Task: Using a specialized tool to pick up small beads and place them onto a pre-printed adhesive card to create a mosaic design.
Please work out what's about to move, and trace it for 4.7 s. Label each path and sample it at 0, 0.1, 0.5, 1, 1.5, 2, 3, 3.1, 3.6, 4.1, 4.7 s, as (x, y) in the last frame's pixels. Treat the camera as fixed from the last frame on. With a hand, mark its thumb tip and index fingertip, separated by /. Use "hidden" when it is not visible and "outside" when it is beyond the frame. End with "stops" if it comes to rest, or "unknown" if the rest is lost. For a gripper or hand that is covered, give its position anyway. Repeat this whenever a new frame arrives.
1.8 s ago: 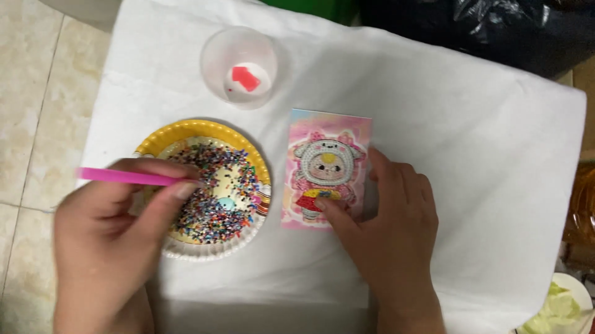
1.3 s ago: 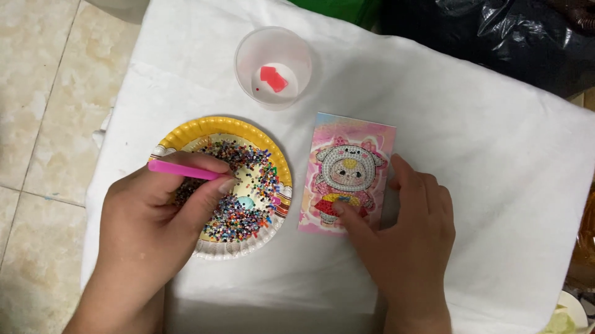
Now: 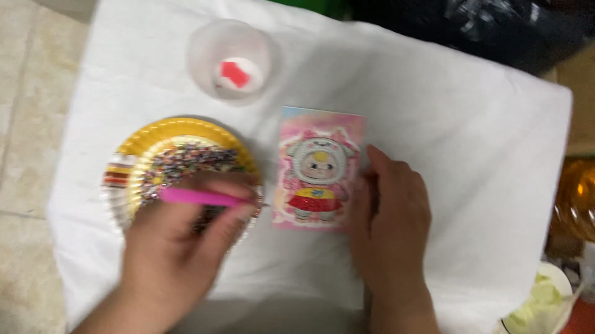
pink diamond painting pen: (210, 198) (269, 212) (307, 202) (311, 202) (275, 204) (85, 180) (186, 173) (185, 173) (190, 193) (305, 204) (310, 204)
left hand: (248, 210)/(247, 197) (300, 220)/(301, 209) (329, 205)/(333, 200) (331, 203)/(331, 196) (310, 205)/(315, 192) (148, 170)/(143, 166) (212, 176)/(209, 175) (213, 177)/(207, 172) (231, 203)/(230, 189) (327, 209)/(327, 197) (331, 209)/(328, 197)
right hand: (365, 184)/(371, 152) (369, 184)/(369, 155) (380, 187)/(375, 154) (380, 188)/(375, 153) (343, 193)/(368, 155) (331, 196)/(361, 152) (339, 191)/(363, 151) (339, 192)/(363, 151) (352, 189)/(364, 157) (374, 190)/(367, 157) (378, 188)/(369, 155)

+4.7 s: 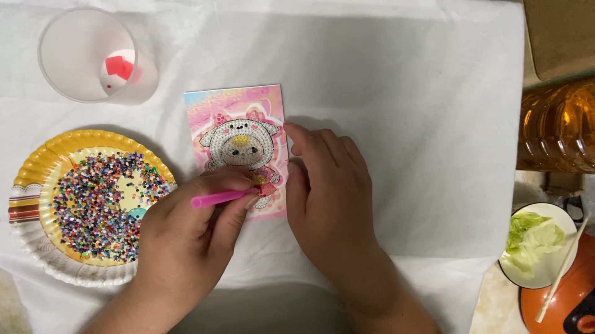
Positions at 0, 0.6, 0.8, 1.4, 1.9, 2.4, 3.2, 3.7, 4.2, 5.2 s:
pink diamond painting pen: (225, 197) (117, 213) outside (30, 216) (88, 227) (91, 225) (94, 227) (91, 228) (94, 227) (214, 191)
left hand: (251, 198)/(245, 185) (177, 199)/(175, 186) (22, 209)/outside (81, 223)/(69, 212) (113, 237)/(101, 236) (118, 235)/(107, 230) (124, 238)/(116, 230) (124, 238)/(115, 230) (122, 236)/(112, 228) (248, 192)/(235, 181)
right hand: (304, 164)/(286, 130) (268, 187)/(278, 133) (265, 188)/(281, 132) (260, 195)/(278, 131) (258, 193)/(281, 130) (260, 178)/(280, 131) (271, 175)/(277, 132) (274, 176)/(279, 132) (272, 175)/(279, 132) (308, 167)/(287, 132)

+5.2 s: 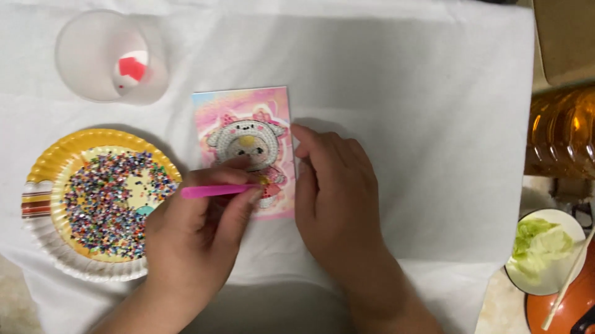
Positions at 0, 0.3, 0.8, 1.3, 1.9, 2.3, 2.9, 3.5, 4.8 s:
pink diamond painting pen: (221, 189) (222, 190) (226, 188) (140, 206) outside (7, 188) (12, 180) (46, 188) (141, 238)
pink cartoon mosaic card: (245, 154) (245, 154) (245, 154) (245, 154) (245, 154) (249, 160) stops
left hand: (255, 191)/(242, 180) (254, 188)/(240, 176) (256, 191)/(244, 180) (195, 199)/(187, 187) outside (61, 187)/(45, 182) (67, 182)/(45, 182) (86, 197)/(68, 204) (175, 250)/(162, 233)
right hand: (314, 167)/(294, 132) (316, 167)/(295, 135) (283, 167)/(290, 133) (258, 191)/(290, 133) (260, 181)/(284, 134) (243, 225)/(239, 187) (240, 225)/(244, 190) (249, 220)/(248, 187) (218, 252)/(213, 255)

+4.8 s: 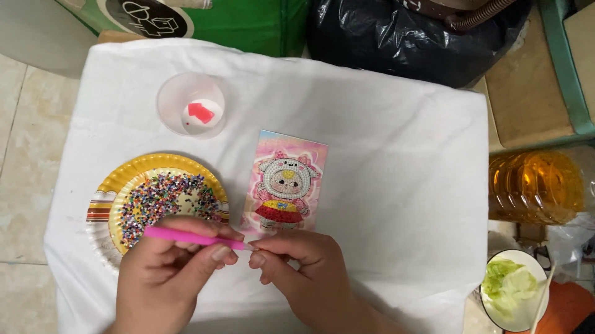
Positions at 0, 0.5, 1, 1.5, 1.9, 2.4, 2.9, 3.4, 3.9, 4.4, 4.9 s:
pink diamond painting pen: (199, 239) (195, 258) (223, 240) (258, 220) (261, 220) (255, 218) (93, 218) (109, 203) (113, 197) (111, 199) (229, 209)
pink cartoon mosaic card: (284, 186) (284, 186) (284, 186) (284, 185) (284, 185) (283, 185) (277, 174) stops
left hand: (225, 252)/(216, 237) (228, 261)/(214, 250) (249, 243)/(244, 230) (278, 223)/(271, 208) (279, 221)/(274, 210) (276, 220)/(268, 206) (125, 230)/(119, 216) (136, 213)/(133, 210) (140, 203)/(137, 199) (137, 204)/(137, 204) (256, 214)/(249, 202)
right hand: (256, 257)/(251, 260) (258, 255)/(249, 255) (319, 204)/(316, 197) (316, 211)/(316, 189) (316, 209)/(316, 188) (290, 250)/(315, 181) (304, 227)/(318, 176) (185, 321)/(179, 306) (190, 312)/(182, 296) (189, 320)/(183, 305) (298, 220)/(316, 169)

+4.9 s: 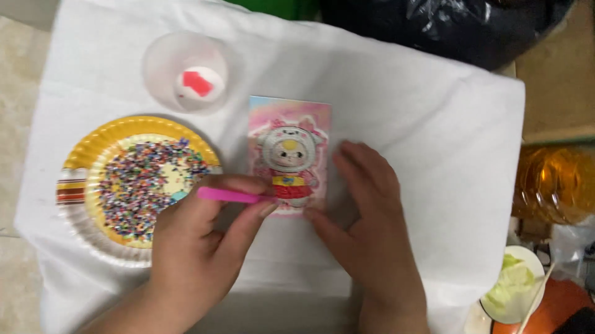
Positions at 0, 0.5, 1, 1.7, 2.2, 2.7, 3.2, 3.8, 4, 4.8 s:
pink diamond painting pen: (236, 197) (273, 183) (276, 183) (33, 187) (92, 188) (96, 189) (102, 191) (93, 195) (185, 217) (279, 193)
left hand: (267, 204)/(260, 190) (295, 189)/(287, 177) (298, 187)/(289, 178) (89, 184)/(64, 172) (124, 199)/(116, 203) (127, 202)/(120, 202) (134, 201)/(125, 198) (134, 203)/(120, 200) (221, 223)/(218, 208) (298, 195)/(292, 183)
right hand: (312, 211)/(337, 155) (304, 208)/(334, 160) (305, 208)/(332, 162) (305, 216)/(331, 153) (301, 218)/(324, 151) (302, 218)/(326, 150) (301, 218)/(325, 151) (302, 219)/(326, 152) (299, 218)/(327, 154) (304, 217)/(334, 159)

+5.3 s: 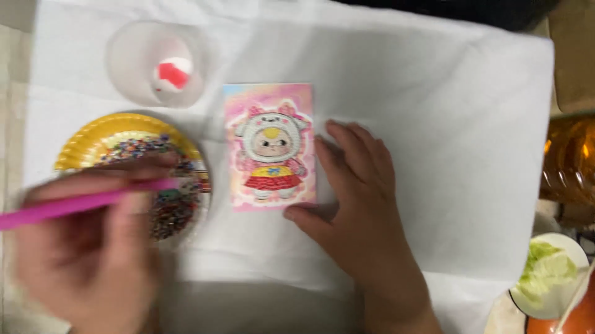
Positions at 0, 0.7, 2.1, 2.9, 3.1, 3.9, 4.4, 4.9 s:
pink diamond painting pen: (91, 201) (106, 197) (117, 197) (128, 202) (145, 196) (86, 187) (131, 198) (189, 203)
left hand: (138, 185)/(121, 182) (141, 204)/(129, 205) (149, 203)/(142, 202) (164, 203)/(162, 196) (184, 195)/(187, 188) (127, 194)/(119, 184) (157, 202)/(155, 198) (225, 208)/(216, 192)
right hand: (291, 211)/(318, 146) (284, 217)/(308, 142) stops

